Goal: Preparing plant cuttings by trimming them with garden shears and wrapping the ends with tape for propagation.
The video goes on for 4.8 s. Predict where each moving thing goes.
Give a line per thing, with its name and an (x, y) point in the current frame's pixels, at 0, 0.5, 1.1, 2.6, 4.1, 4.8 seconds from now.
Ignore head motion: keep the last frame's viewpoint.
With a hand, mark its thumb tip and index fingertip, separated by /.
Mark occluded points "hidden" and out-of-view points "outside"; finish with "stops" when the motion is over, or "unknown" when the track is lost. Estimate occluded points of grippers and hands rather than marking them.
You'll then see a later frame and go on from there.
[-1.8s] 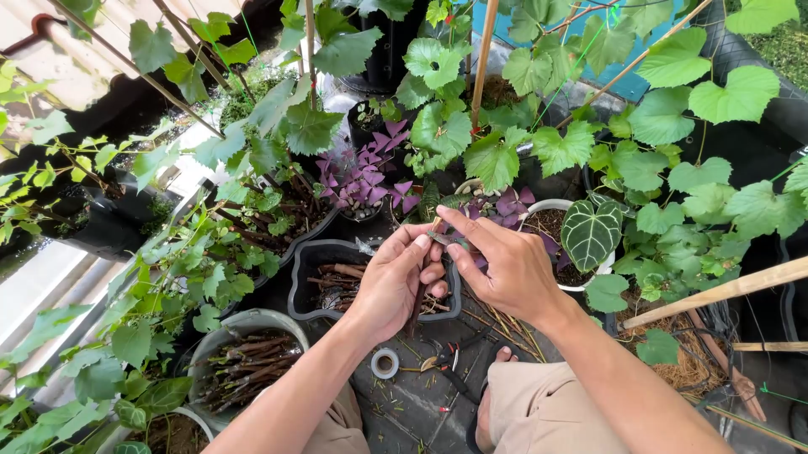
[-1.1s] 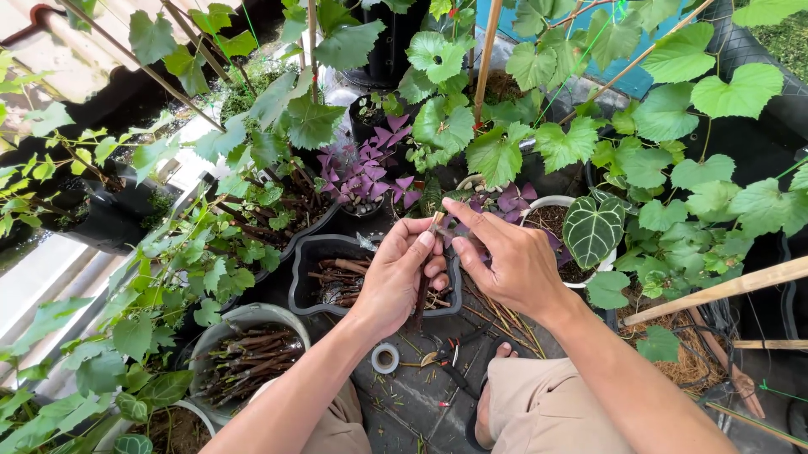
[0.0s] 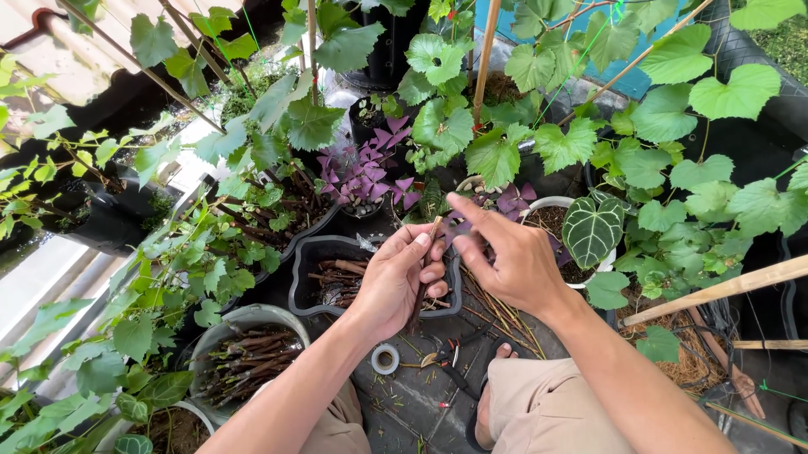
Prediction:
brown woody cutting: (423, 266) (407, 249) (389, 230) (388, 243) (394, 255) (408, 270)
small black-handled knife: (460, 231) (476, 226) (472, 245) hidden (390, 331) (390, 331)
thin green twig: hidden hidden hidden hidden (414, 300) (406, 285)
left hand: (425, 234)/(439, 227) (425, 256)/(419, 197) (407, 224)/(399, 258) (391, 259)/(391, 245) (391, 267)/(390, 270) (392, 286)/(397, 282)
right hand: (459, 242)/(447, 196) (471, 229)/(472, 183) (459, 246)/(480, 254) (411, 339)/(411, 332) (423, 294)/(414, 291) (428, 280)/(413, 281)

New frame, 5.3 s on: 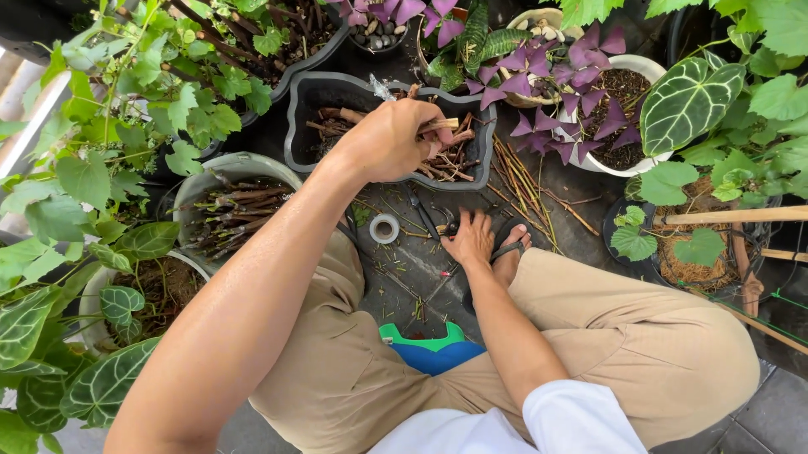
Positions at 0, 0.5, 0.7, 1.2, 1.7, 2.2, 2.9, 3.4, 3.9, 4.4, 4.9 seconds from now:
brown woody cutting: (438, 126) (430, 110) (421, 108) (417, 89) (416, 101) (427, 109) (440, 112) (435, 107) (422, 100) (433, 112) (439, 119)
thin green twig: (440, 150) (437, 135) (436, 128) (457, 102) (460, 103) (462, 122) (470, 129) (463, 138) (464, 113) (463, 133) (468, 139)
black and red garden shears: (451, 228) (451, 228) (465, 231) (545, 186) (565, 197) (558, 194) (556, 197) (561, 197) (588, 196) (567, 196) (563, 198)
left hand: (433, 145)/(442, 143) (426, 134)/(448, 127) (427, 137)/(455, 119) (437, 135)/(470, 78) (437, 142)/(471, 71) (444, 153)/(483, 98) (450, 155)/(492, 107) (460, 158)/(485, 104) (455, 127)/(466, 107) (459, 145)/(469, 132) (457, 148)/(468, 137)
right hand: (442, 240)/(461, 209) (459, 243)/(465, 210) (466, 236)/(475, 223) (534, 212)/(536, 194) (536, 201)/(546, 177) (531, 207)/(541, 188) (531, 207)/(541, 199) (546, 208)/(542, 203) (540, 203)/(573, 217) (533, 210)/(554, 207) (539, 208)/(546, 198)

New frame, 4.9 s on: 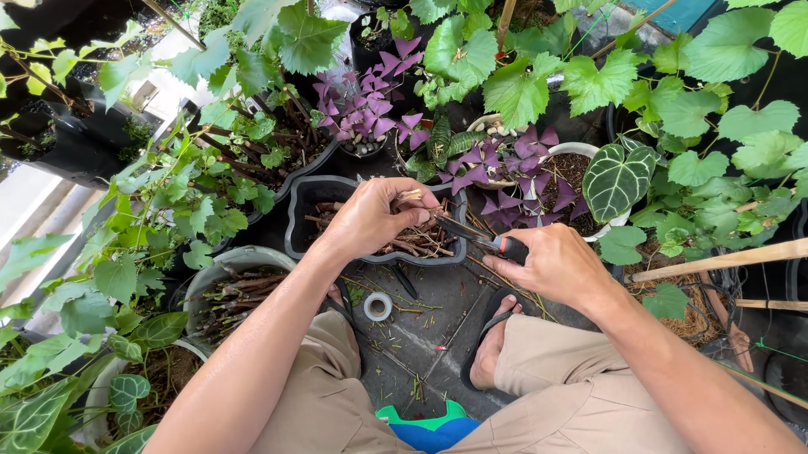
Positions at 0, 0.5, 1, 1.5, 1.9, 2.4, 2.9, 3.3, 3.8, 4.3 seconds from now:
thin green twig: (432, 211) (435, 215) (431, 220) (423, 212) (424, 224) (426, 233) (427, 237) (428, 236) hidden hidden
black and red garden shears: (494, 242) (491, 243) (488, 245) (490, 248) (490, 245) (484, 250) (482, 252) (479, 253) (465, 278) (437, 302)
left hand: (424, 218)/(431, 209) (422, 220)/(433, 214) (422, 218)/(433, 213) (419, 216)/(425, 209) (417, 207)/(425, 213) (425, 215)/(426, 224) (427, 218)/(428, 228) (426, 218)/(427, 228) (417, 210)/(419, 218) (404, 201)/(410, 198)
right hand: (498, 260)/(504, 253) (493, 262)/(501, 252) (494, 265)/(502, 256) (493, 265)/(504, 252) (495, 264)/(505, 249) (496, 269)/(504, 252) (497, 271)/(506, 254) (496, 271)/(511, 259) (481, 300)/(493, 278) (446, 324)/(455, 295)

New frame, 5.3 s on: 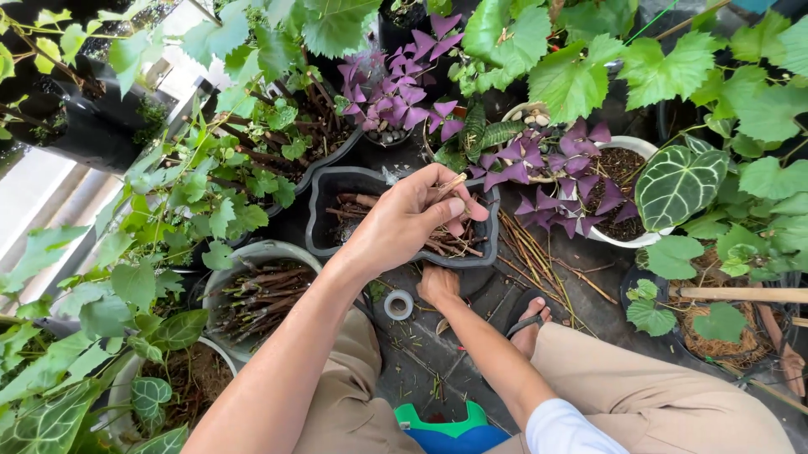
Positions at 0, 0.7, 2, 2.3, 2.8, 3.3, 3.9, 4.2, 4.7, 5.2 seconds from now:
brown woody cutting: (444, 192) (425, 207) (457, 229) (459, 231) (465, 231) (463, 229) (454, 224) (383, 164) (423, 189) (446, 215)
small black-handled knife: hidden (474, 241) (528, 244) (525, 248) (522, 249) (521, 253) (518, 256) (476, 317) (510, 270) (529, 248)
thin green twig: hidden hidden (498, 241) (501, 243) (501, 244) (496, 244) (492, 238) (424, 160) (461, 201) (490, 232)
left hand: (460, 204)/(472, 202) (454, 187)/(462, 185) (495, 229)/(496, 219) (497, 233)/(500, 223) (500, 232)/(504, 219) (497, 228)/(501, 218) (489, 218)/(491, 212) (414, 148)/(418, 142) (460, 185)/(468, 174) (486, 217)/(486, 213)
right hand: (421, 282)/(428, 268) (477, 254)/(479, 258) (532, 242)/(517, 230) (531, 243)/(515, 231) (530, 246)/(514, 237) (528, 248)/(516, 243) (524, 250)/(510, 245) (486, 311)/(465, 304) (522, 268)/(508, 256) (540, 244)/(525, 239)

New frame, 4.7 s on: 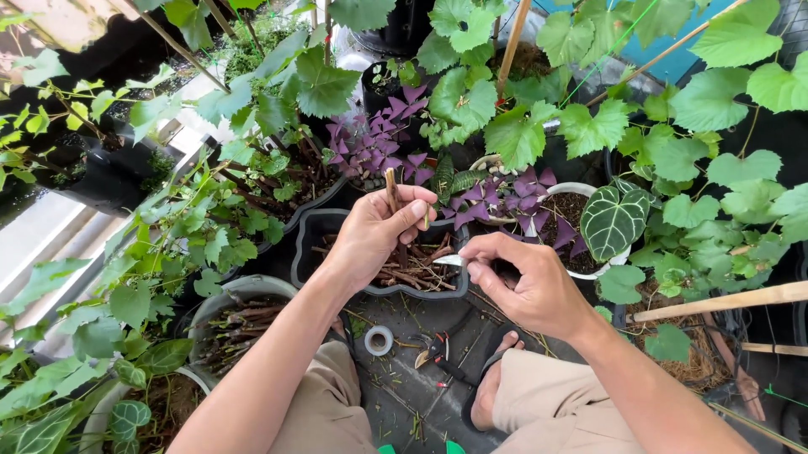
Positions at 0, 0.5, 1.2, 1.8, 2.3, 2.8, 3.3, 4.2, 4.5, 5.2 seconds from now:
brown woody cutting: (395, 208) (415, 230) (425, 243) (423, 241) (372, 190) (395, 211) (422, 237) (448, 245) stops
small black-handled knife: (460, 261) (470, 242) (461, 246) (458, 248) (433, 321) (461, 248) (478, 245) (525, 235) (522, 239) (514, 245)
thin green twig: (425, 217) (450, 243) (457, 253) (451, 253) (401, 193) (430, 219) (459, 252) (477, 230) (473, 233) (469, 238)
left hand: (424, 205)/(431, 196) (446, 230)/(447, 228) (454, 236)/(453, 239) (453, 233)/(450, 236) (396, 178)/(398, 181) (421, 210)/(426, 205) (458, 248)/(452, 232) (453, 236)/(477, 238) (453, 238)/(476, 238) (454, 237)/(471, 243)
right hand: (472, 265)/(461, 255) (483, 243)/(471, 239) (474, 242)/(462, 243) (470, 247)/(460, 243) (448, 313)/(428, 317) (473, 259)/(465, 247) (468, 252)/(462, 240) (492, 233)/(494, 223) (487, 236)/(488, 228) (478, 239)/(480, 240)

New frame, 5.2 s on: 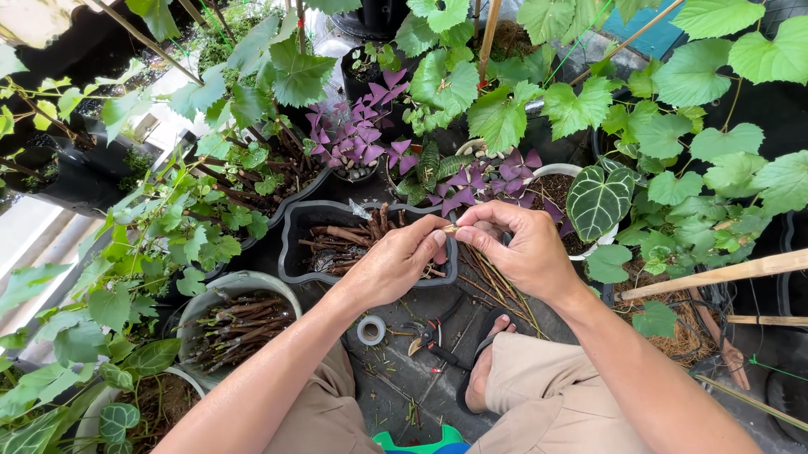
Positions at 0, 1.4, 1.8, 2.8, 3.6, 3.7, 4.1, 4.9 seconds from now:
brown woody cutting: (432, 242) (412, 234) (399, 226) (401, 225) (418, 230) (418, 229) (429, 236) (424, 218)
small black-handled knife: (497, 233) hidden (425, 320) hidden hidden hidden hidden hidden
thin green twig: (452, 228) (431, 231) (420, 211) (407, 206) (432, 224) (432, 223) (443, 230) (432, 196)
roll of translucent white tape: (371, 330) (371, 330) (371, 326) (443, 215) (448, 228) (448, 228) (464, 230) (473, 217)
left hand: (436, 228)/(454, 233) (412, 248)/(423, 235) (406, 233)/(417, 231) (444, 244)/(437, 222) (446, 256)/(435, 235) (446, 257)/(435, 236) (452, 261)/(447, 242) (441, 243)/(436, 223)
right hand: (461, 229)/(462, 230) (422, 331)/(418, 311) (384, 361)/(378, 341) (453, 262)/(446, 225) (464, 232)/(462, 232) (470, 227)/(470, 227) (488, 208)/(491, 208) (461, 228)/(467, 225)

